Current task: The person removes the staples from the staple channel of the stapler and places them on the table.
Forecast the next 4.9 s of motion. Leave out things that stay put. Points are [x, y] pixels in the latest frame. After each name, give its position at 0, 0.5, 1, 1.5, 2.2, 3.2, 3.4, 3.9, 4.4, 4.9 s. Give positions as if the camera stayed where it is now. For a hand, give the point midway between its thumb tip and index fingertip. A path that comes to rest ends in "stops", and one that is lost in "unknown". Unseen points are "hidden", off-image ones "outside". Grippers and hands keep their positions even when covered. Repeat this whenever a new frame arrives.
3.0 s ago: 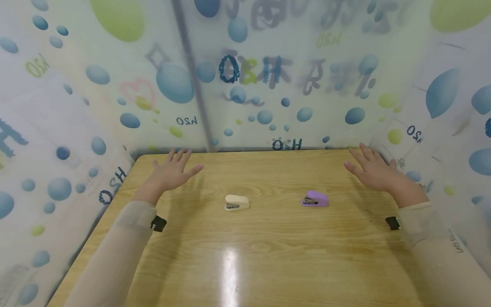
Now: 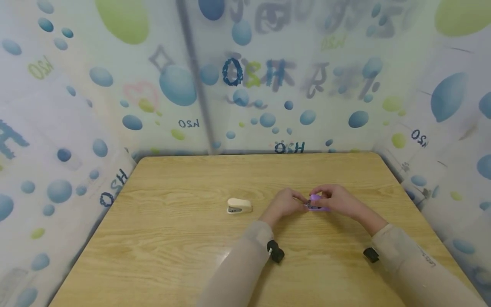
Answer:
purple stapler: [317, 203] [318, 203] [318, 204] [318, 203] [319, 204] [324, 203] [329, 204] stops
right hand: [306, 198] [307, 197] [307, 196] [312, 194] [315, 193] [336, 193] [341, 196] [342, 196] [341, 194] [337, 178]

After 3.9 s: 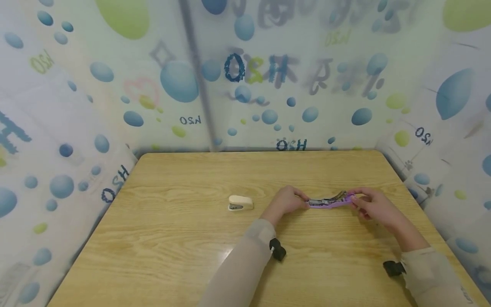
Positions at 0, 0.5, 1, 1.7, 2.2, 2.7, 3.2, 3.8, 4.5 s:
purple stapler: [331, 202] [331, 201] [330, 199] [316, 202] [315, 202] [313, 202] [312, 202] [322, 202] [330, 200]
strip of staples: hidden hidden hidden hidden hidden hidden hidden [319, 189] [355, 190]
right hand: [345, 195] [343, 192] [340, 176] [313, 199] [313, 201] [310, 198] [306, 198] [317, 187] [354, 189]

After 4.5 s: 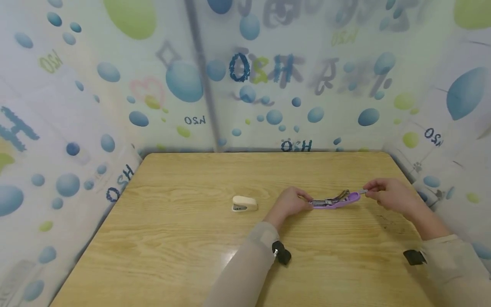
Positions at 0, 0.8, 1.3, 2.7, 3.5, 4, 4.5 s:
strip of staples: [362, 192] [363, 208] stops
left hand: [310, 204] [310, 204] [309, 205] [309, 205] [296, 221] [233, 201] [220, 194]
right hand: [360, 191] [362, 210] [363, 210] [363, 210] [362, 207] [352, 173] [287, 168]

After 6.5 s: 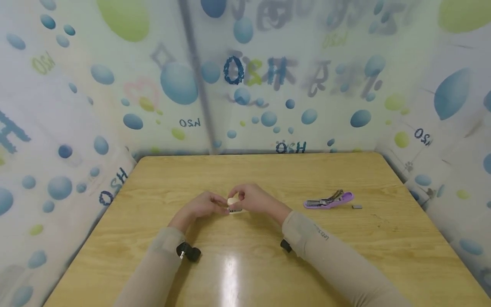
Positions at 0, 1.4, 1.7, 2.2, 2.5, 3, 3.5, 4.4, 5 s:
cream stapler: [236, 206] [235, 206] [236, 206] [239, 205] [240, 205] [241, 205] [245, 205] [249, 205] [245, 207]
right hand: [224, 204] [226, 203] [226, 203] [232, 199] [237, 196] [244, 195] [252, 195] [261, 198] [241, 192]

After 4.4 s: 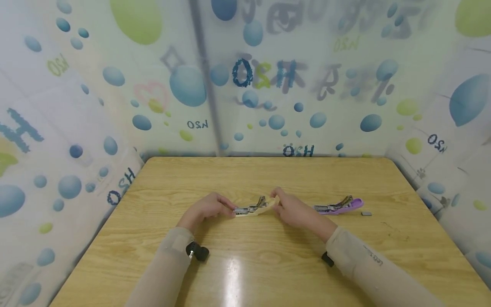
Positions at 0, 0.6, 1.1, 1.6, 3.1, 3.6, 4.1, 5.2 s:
cream stapler: [255, 208] [251, 210] [242, 212] [241, 212] [257, 205] [263, 203] [262, 204] [245, 211]
right hand: [267, 202] [247, 195] [234, 202] [235, 206] [234, 210] [230, 209] [228, 207] [244, 188]

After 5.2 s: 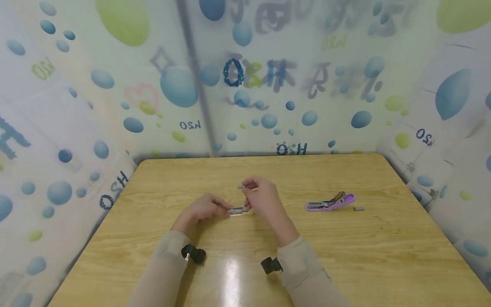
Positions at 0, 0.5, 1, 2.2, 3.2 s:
cream stapler: [240, 211] [249, 207] stops
strip of staples: [242, 187] [263, 181] [280, 187] [284, 203] [278, 209]
right hand: [238, 187] [261, 181] [278, 187] [283, 205] [276, 209]

